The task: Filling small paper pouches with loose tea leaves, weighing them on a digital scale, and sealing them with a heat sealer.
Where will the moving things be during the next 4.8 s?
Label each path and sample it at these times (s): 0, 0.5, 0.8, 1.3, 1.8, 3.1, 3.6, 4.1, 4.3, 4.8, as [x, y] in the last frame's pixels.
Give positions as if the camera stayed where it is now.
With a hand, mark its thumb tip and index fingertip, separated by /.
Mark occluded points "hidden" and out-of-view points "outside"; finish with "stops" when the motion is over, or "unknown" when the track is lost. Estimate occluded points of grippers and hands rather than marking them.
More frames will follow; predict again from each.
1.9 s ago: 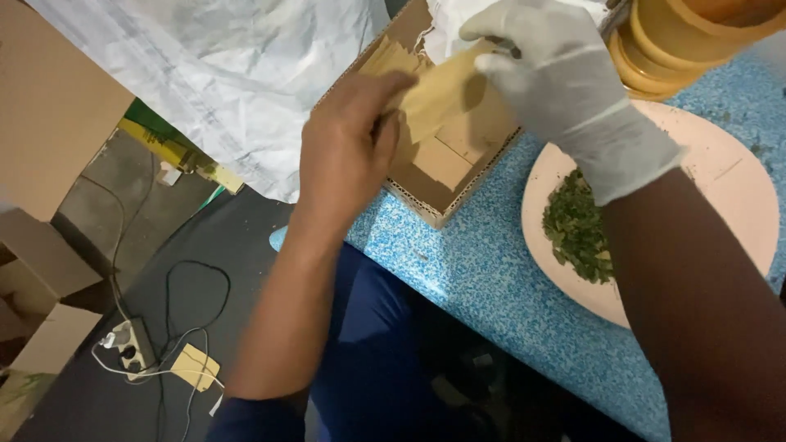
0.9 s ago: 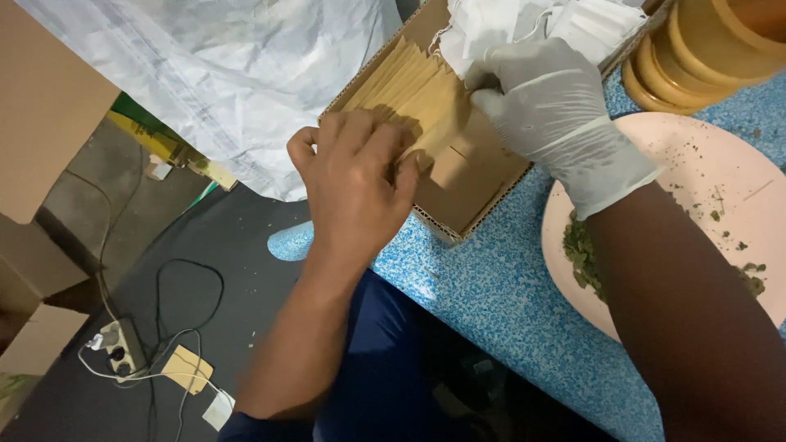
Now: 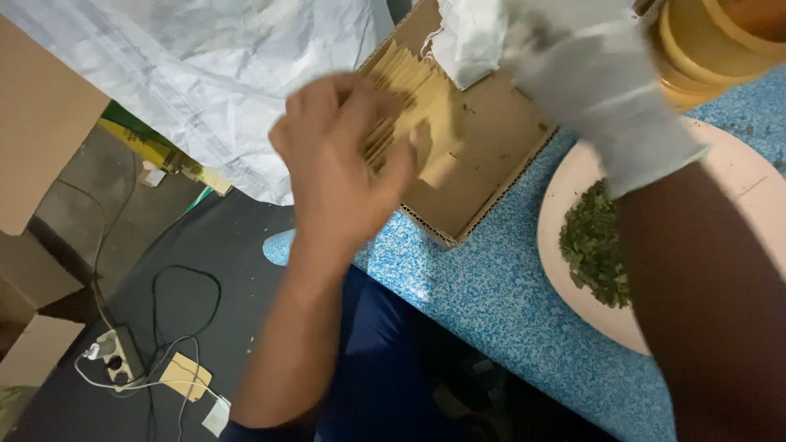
white drawstring tea bag: hidden hidden hidden hidden [584, 41] [752, 211] outside outside outside outside
left hand: [410, 133]/[399, 114] [440, 20]/[429, 22] [431, 21]/[423, 13] [422, 8]/outside [579, 72]/outside [752, 213]/[749, 194] outside outside outside outside
right hand: [529, 50]/[533, 62] [525, 32]/[521, 31] [517, 21]/[522, 15] unknown

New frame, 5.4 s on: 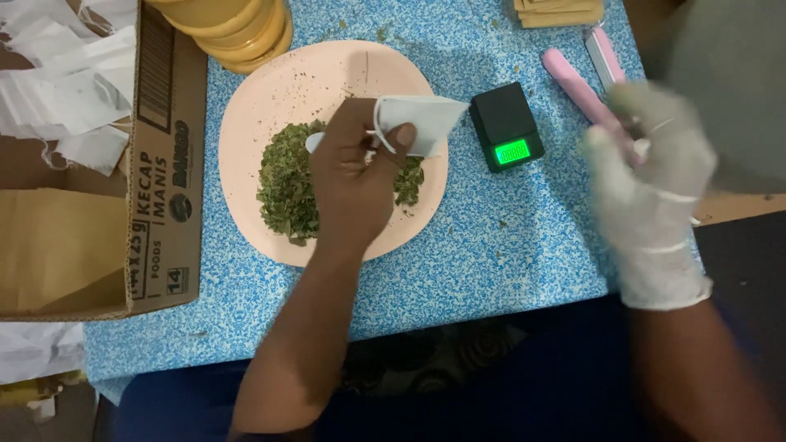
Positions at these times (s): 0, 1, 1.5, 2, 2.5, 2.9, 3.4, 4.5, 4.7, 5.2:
white drawstring tea bag: [419, 124] [463, 141] [462, 141] [528, 84] [509, 92] stops
left hand: [405, 127]/[401, 120] [408, 134]/[408, 97] [444, 151]/[417, 93] [406, 127]/[389, 82] [408, 129]/[394, 87] stops
right hand: [605, 117]/[605, 91] [479, 175]/[486, 124] [484, 170]/[483, 116] [551, 111]/[564, 66] [536, 108]/[545, 58] [539, 100]/[543, 61] [554, 63]/[563, 73] stops

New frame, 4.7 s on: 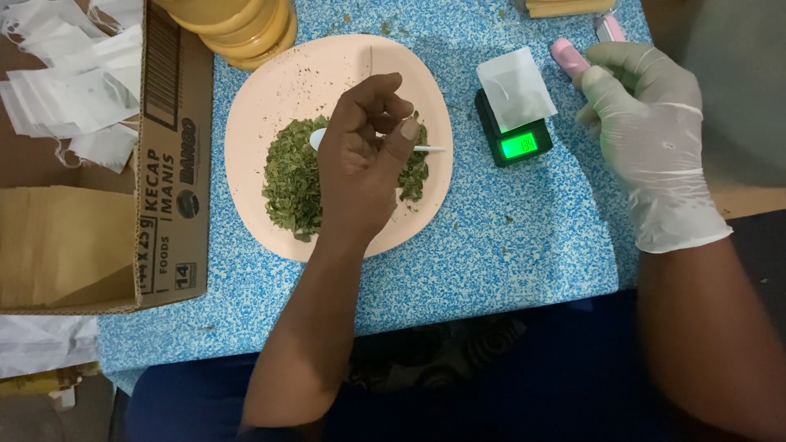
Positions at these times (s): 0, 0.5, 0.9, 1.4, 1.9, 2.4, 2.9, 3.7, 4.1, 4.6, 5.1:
white drawstring tea bag: [516, 90] [516, 90] [516, 90] [516, 90] [514, 89] [517, 75] [426, 109] [237, 135] [274, 172] [291, 176] [292, 183]
white plastic spoon: [424, 149] [424, 149] [424, 149] [424, 149] [424, 149] [424, 149] [424, 149] [337, 150] [341, 112] [302, 126] [309, 158]
left hand: [409, 126]/[394, 83] [409, 126]/[394, 83] [409, 126]/[395, 84] [409, 126]/[394, 84] [409, 126]/[395, 84] [411, 127]/[399, 88] [427, 138]/[415, 95] [220, 141]/[203, 171] [251, 179]/[233, 202] [267, 183]/[255, 206] [269, 186]/[273, 155]
right hand: [561, 53]/[572, 64] [562, 53]/[570, 65] [561, 52]/[572, 66] [561, 53]/[568, 66] [546, 96]/[552, 69] [563, 91]/[559, 48] [465, 130]/[473, 88] [349, 155]/[364, 143] [366, 109]/[369, 111] [342, 106]/[327, 110] [365, 149]/[349, 147]

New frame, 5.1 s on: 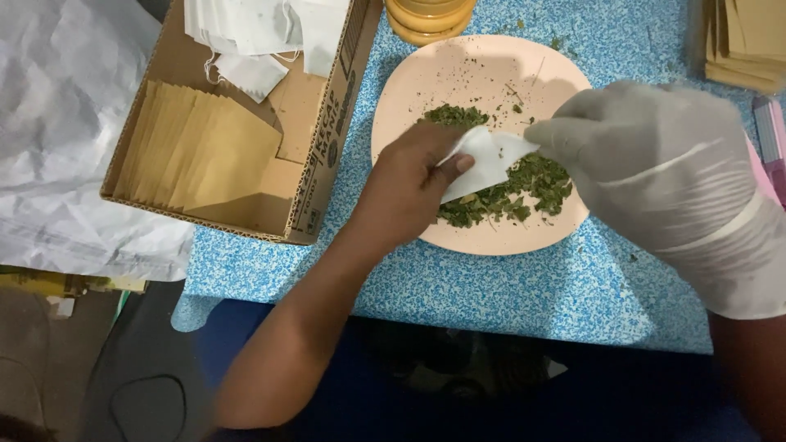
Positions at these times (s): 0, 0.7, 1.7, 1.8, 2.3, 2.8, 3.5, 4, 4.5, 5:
white drawstring tea bag: [474, 163] [485, 141] [488, 146] [489, 145] [490, 145] [488, 146] [477, 137] [445, 107] [445, 112] [489, 120]
white plastic spoon: [522, 145] [542, 131] [538, 143] [542, 143] [544, 144] [538, 147] [557, 138] [543, 130] [512, 139] [557, 157]
left hand: [465, 160]/[469, 131] [466, 171]/[461, 126] [461, 164]/[467, 130] [460, 164]/[467, 130] [459, 165]/[464, 126] [462, 166]/[466, 126] [450, 153]/[449, 114] [438, 139]/[414, 87] [445, 143]/[428, 106] [474, 165]/[461, 99]
right hand: [587, 153]/[563, 146] [563, 114]/[582, 142] [549, 141]/[545, 132] [557, 141]/[549, 130] [559, 143]/[548, 132] [550, 145]/[539, 137] [579, 139]/[571, 132] [571, 126]/[564, 125] [523, 138]/[522, 122] [515, 140]/[514, 134]

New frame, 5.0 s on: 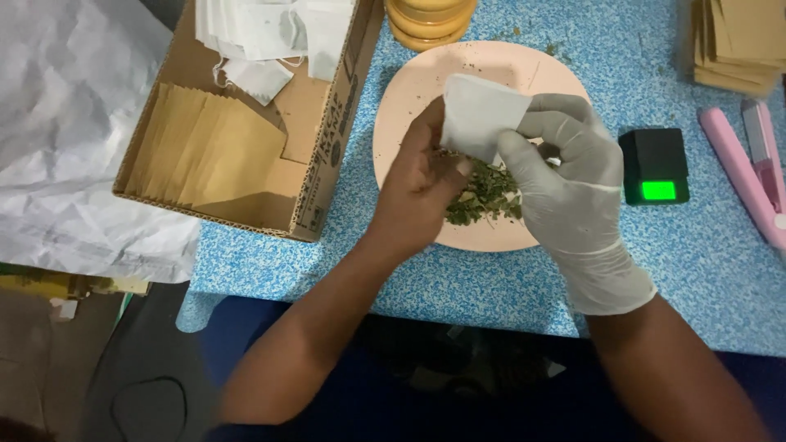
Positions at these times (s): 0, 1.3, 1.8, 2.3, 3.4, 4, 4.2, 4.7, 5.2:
white drawstring tea bag: [483, 118] [488, 144] [571, 101] [609, 95] [639, 137] [675, 147] [682, 149] [748, 122] [717, 128]
left hand: [468, 160]/[456, 97] [479, 154]/[468, 116] [570, 112]/[551, 68] [601, 104]/[590, 57] [628, 145]/[620, 96] [653, 156]/[642, 102] [659, 160]/[647, 107] [646, 146]/[644, 94] [636, 142]/[638, 93]
right hand: [507, 136]/[506, 130] [711, 152]/[696, 116] [711, 156]/[685, 124] [701, 157]/[679, 124] outside [714, 182]/[731, 121] [704, 181]/[714, 117] [748, 146]/outside [723, 149]/[759, 96]

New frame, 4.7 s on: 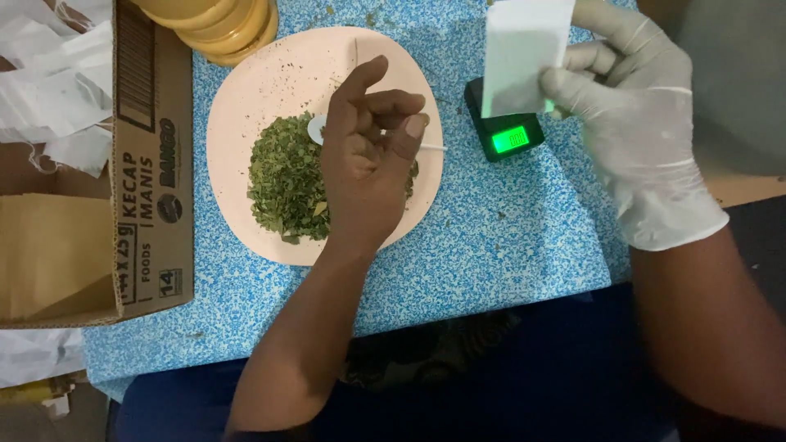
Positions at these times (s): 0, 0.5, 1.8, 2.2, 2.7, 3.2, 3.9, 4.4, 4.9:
white drawstring tea bag: [524, 56] [518, 66] [502, 90] stops
left hand: [416, 122]/[384, 70] [406, 120]/[379, 70] [404, 120]/[375, 70] [403, 121]/[374, 71] [402, 120]/[374, 72] [404, 121]/[375, 70] [404, 121]/[375, 71] [402, 121]/[374, 72] [391, 118]/[363, 69]
right hand: [538, 82]/[557, 9] [536, 85]/[548, 18] [554, 43]/[567, 19] [550, 38]/[579, 17] [551, 38]/[581, 15] [551, 40]/[582, 16] [551, 39]/[580, 20] [551, 42]/[576, 19] [557, 40]/[550, 19]

